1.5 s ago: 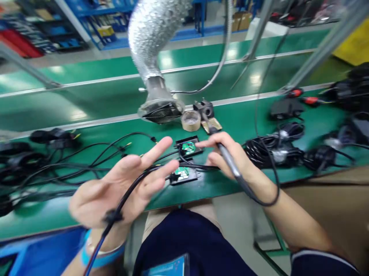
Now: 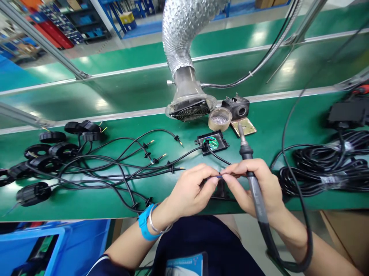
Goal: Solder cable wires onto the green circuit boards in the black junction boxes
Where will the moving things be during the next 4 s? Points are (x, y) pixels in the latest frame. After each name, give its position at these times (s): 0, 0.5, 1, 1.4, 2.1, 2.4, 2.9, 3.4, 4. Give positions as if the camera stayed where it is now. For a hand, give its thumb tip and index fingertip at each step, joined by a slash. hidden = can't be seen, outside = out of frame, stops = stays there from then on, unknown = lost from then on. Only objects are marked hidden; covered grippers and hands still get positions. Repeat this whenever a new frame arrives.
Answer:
soldering iron: (251, 176) (240, 179) (237, 176) (278, 214) (266, 218) (267, 216) (252, 226) (262, 222) (244, 203)
coiled black cable: (234, 195) (279, 204) (274, 202) (237, 199) (227, 201) (227, 201) (263, 196) (233, 199) (271, 195)
left hand: (217, 179)/(221, 181) (212, 174)/(213, 177) (212, 178)/(212, 178) (211, 177)/(212, 178) (212, 176)/(211, 178) (212, 176)/(211, 177) (212, 176)/(210, 178) (212, 177)/(211, 178) (210, 177)/(214, 175)
right hand: (228, 180)/(238, 174) (225, 180)/(225, 175) (226, 179)/(223, 172) (264, 208)/(251, 189) (244, 207)/(236, 192) (244, 205)/(237, 189) (238, 211)/(232, 200) (247, 212)/(245, 195) (231, 194)/(232, 190)

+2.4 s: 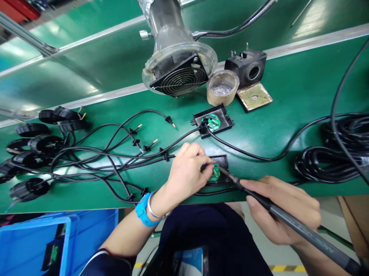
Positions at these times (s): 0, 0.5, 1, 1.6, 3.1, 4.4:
soldering iron: (285, 217) (263, 225) (278, 223) (254, 195) (280, 221) (319, 217)
coiled black cable: (231, 190) (277, 185) (239, 189) (291, 186) (284, 186) (249, 191)
left hand: (212, 163)/(212, 164) (212, 163)/(211, 164) (212, 163)/(211, 165) (210, 165)/(214, 162) (212, 168)/(216, 170) (211, 167)/(214, 171)
right hand: (252, 198)/(244, 182) (244, 204)/(237, 193) (256, 205)/(254, 189) (235, 183)/(237, 181) (251, 201)/(246, 189) (286, 189)/(288, 176)

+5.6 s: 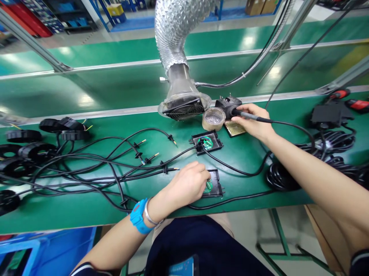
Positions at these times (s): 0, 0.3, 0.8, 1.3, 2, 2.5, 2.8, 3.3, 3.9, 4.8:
black junction box with green circuit board: (210, 184) (204, 184) (209, 185) (206, 190) (205, 189) (203, 182) (198, 184) stops
coiled black cable: (242, 198) (226, 202) (230, 197) (242, 190) (258, 187) (259, 188) (248, 188) stops
left hand: (206, 179)/(209, 181) (185, 185)/(199, 174) (207, 196)/(210, 170) (210, 205)/(210, 178) (207, 206)/(210, 188) (205, 201)/(211, 180) (181, 193)/(185, 174) (198, 195)/(194, 188) (185, 188)/(190, 185) (181, 188)/(187, 182)
right hand: (233, 118)/(238, 109) (232, 176)/(231, 167) (227, 198)/(222, 188) (228, 192)/(220, 187) (227, 192)/(216, 183) (222, 188)/(214, 179) (211, 187)/(204, 182) (198, 190)/(197, 190) (194, 190)/(200, 195) (192, 187)/(193, 185)

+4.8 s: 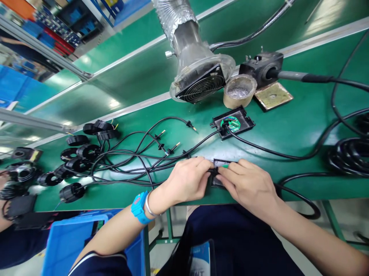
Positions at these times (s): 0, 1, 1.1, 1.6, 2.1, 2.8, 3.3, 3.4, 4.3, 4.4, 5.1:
black junction box with green circuit board: (232, 123) (232, 123) (232, 123) (232, 123) (232, 123) (232, 123) (232, 123) (232, 123) (235, 124) (236, 122) (228, 144)
black junction box with green circuit board: (224, 172) (224, 171) (225, 170) (225, 170) (233, 176) (241, 175) (237, 177) (237, 177) (234, 177) stops
coiled black cable: (300, 176) (300, 176) (300, 176) (300, 176) (300, 176) (300, 176) (317, 177) (322, 176) (282, 181) stops
left hand: (208, 176)/(213, 170) (206, 168)/(213, 169) (204, 165)/(212, 168) (206, 169)/(213, 168) (216, 179)/(213, 178) (217, 184)/(217, 184) (222, 190)/(226, 178) (246, 198)/(251, 181) (231, 135)/(226, 111) (236, 134)/(228, 112) (220, 156)/(232, 135)
right hand: (220, 175)/(221, 172) (221, 174)/(219, 170) (222, 172)/(219, 167) (223, 171)/(224, 171) (233, 191)/(229, 174) (214, 202)/(220, 175) (273, 184)/(265, 175) (268, 179)/(261, 174) (239, 139)/(240, 133) (248, 133)/(245, 131) (248, 143)/(244, 143)

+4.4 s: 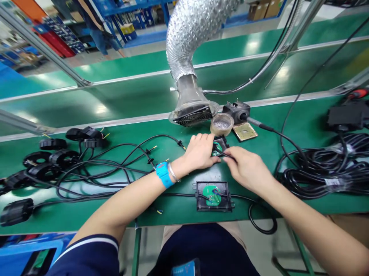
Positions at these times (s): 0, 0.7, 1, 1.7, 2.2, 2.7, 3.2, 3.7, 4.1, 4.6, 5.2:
black junction box with green circuit board: (219, 148) (211, 165) (211, 164) (209, 165) (209, 165) (204, 165) (197, 166) (200, 165) (198, 164) (199, 169) (197, 168)
left hand: (218, 158)/(213, 139) (204, 175)/(215, 157) (203, 175)/(215, 160) (207, 178)/(218, 161) (201, 170)/(214, 152) (200, 178)/(209, 156) (191, 175)/(189, 168) (201, 172)/(193, 169) (195, 167)/(187, 169) (183, 167)/(184, 171) (180, 170)/(183, 165)
right hand: (226, 157)/(225, 156) (227, 166)/(224, 166) (229, 163)/(228, 167) (227, 166)/(221, 160) (222, 161)/(223, 166) (220, 163)/(224, 168) (202, 166)/(200, 167) (199, 169)/(201, 170) (198, 171)/(203, 172) (194, 169)/(197, 166) (194, 168)/(199, 172)

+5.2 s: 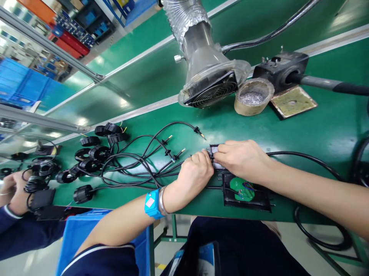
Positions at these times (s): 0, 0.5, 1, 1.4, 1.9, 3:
black junction box with green circuit board: (220, 156) (225, 157) (229, 154) (229, 156) stops
black junction box with green circuit board: (246, 192) (246, 192) (246, 192) (246, 192) (246, 192) (262, 193)
left hand: (201, 160)/(203, 153) (206, 159)/(208, 156) (212, 158)/(211, 163) (212, 159)/(214, 158) (206, 159)/(207, 164) (274, 198)/(269, 147)
right hand: (217, 158)/(223, 162) (224, 160)/(219, 151) (218, 171)/(216, 152) (224, 172)/(220, 154) (210, 190)/(217, 156) (271, 163)/(258, 162)

